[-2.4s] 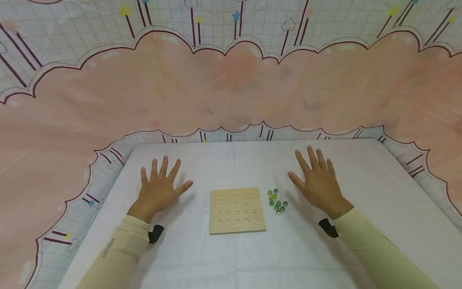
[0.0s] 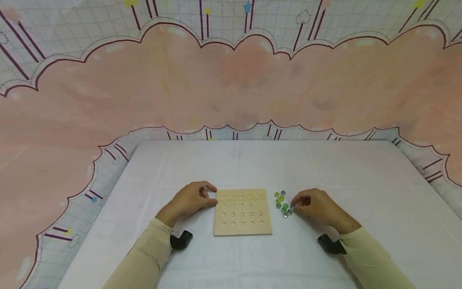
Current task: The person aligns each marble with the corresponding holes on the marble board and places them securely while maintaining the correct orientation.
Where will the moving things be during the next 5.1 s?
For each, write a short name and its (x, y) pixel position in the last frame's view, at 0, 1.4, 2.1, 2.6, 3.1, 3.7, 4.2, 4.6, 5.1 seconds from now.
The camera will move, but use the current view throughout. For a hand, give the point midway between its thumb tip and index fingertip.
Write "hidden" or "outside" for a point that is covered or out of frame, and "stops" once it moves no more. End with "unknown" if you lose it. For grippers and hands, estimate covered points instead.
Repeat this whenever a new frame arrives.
dark green glass marble: (292, 206) (272, 195) (259, 195) stops
right hand: (288, 208) (267, 197) (255, 197) (253, 198) (254, 197) (266, 197) (278, 200) (280, 203) (281, 206)

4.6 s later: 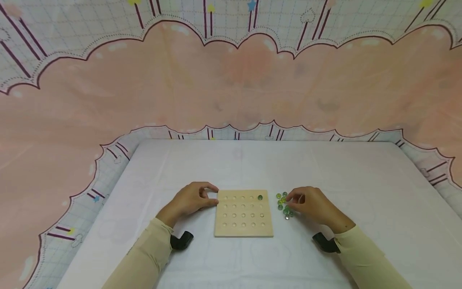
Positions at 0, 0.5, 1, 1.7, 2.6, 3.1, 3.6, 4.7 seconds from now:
green glass marble: (287, 207) (288, 205) (288, 205) (288, 206) (275, 202) (265, 202) (260, 204) (262, 204)
right hand: (282, 204) (283, 207) (283, 208) (284, 207) (271, 204) (260, 204) (256, 205) (270, 199)

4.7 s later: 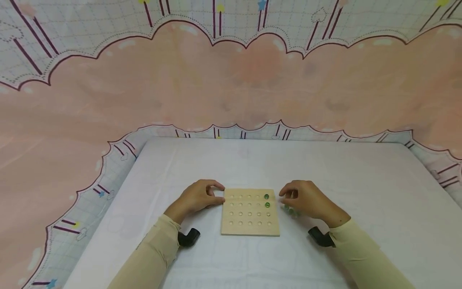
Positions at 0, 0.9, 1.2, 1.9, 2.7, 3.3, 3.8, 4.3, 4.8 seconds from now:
blue-green glass marble: (291, 194) (291, 194) (291, 194) (291, 195) (293, 193) (291, 194) (283, 202) (276, 206) (270, 211)
right hand: (275, 200) (289, 196) (288, 194) (287, 195) (289, 195) (286, 196) (279, 203) (272, 207) (266, 213)

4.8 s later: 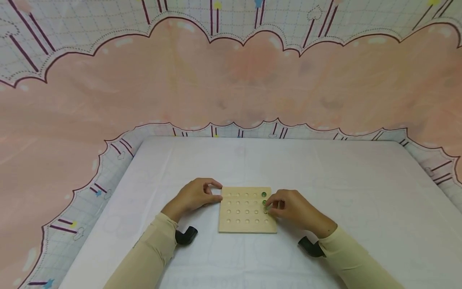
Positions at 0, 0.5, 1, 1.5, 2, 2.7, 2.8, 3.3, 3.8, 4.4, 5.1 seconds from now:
yellow glass marble: (287, 197) (287, 197) (287, 197) (287, 197) (287, 197) (287, 197) (287, 197) (287, 195) (288, 194) (280, 197) (271, 207)
right hand: (263, 210) (261, 213) (261, 213) (267, 206) (278, 197) (284, 194) (284, 194) (283, 195) (283, 194) (276, 198) (266, 209)

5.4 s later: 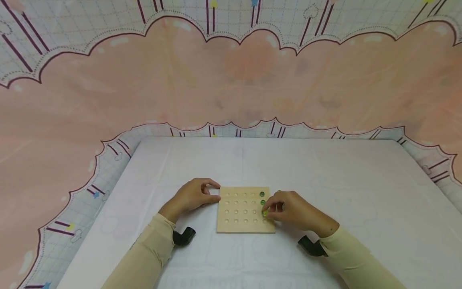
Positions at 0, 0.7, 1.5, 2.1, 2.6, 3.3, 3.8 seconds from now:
right hand: (261, 215) (261, 221) (262, 217) (278, 199) stops

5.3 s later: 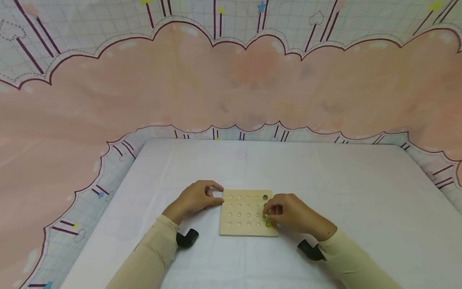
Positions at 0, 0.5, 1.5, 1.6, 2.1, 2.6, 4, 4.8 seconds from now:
yellow-green glass marble: (265, 215) (258, 221) stops
lime green glass marble: (282, 196) (282, 196) (282, 196) (282, 196) (282, 196) (282, 196) (284, 196) (268, 204)
right hand: (261, 218) (255, 222) (263, 212) (266, 209) (275, 202) (278, 198) (279, 198) (263, 208)

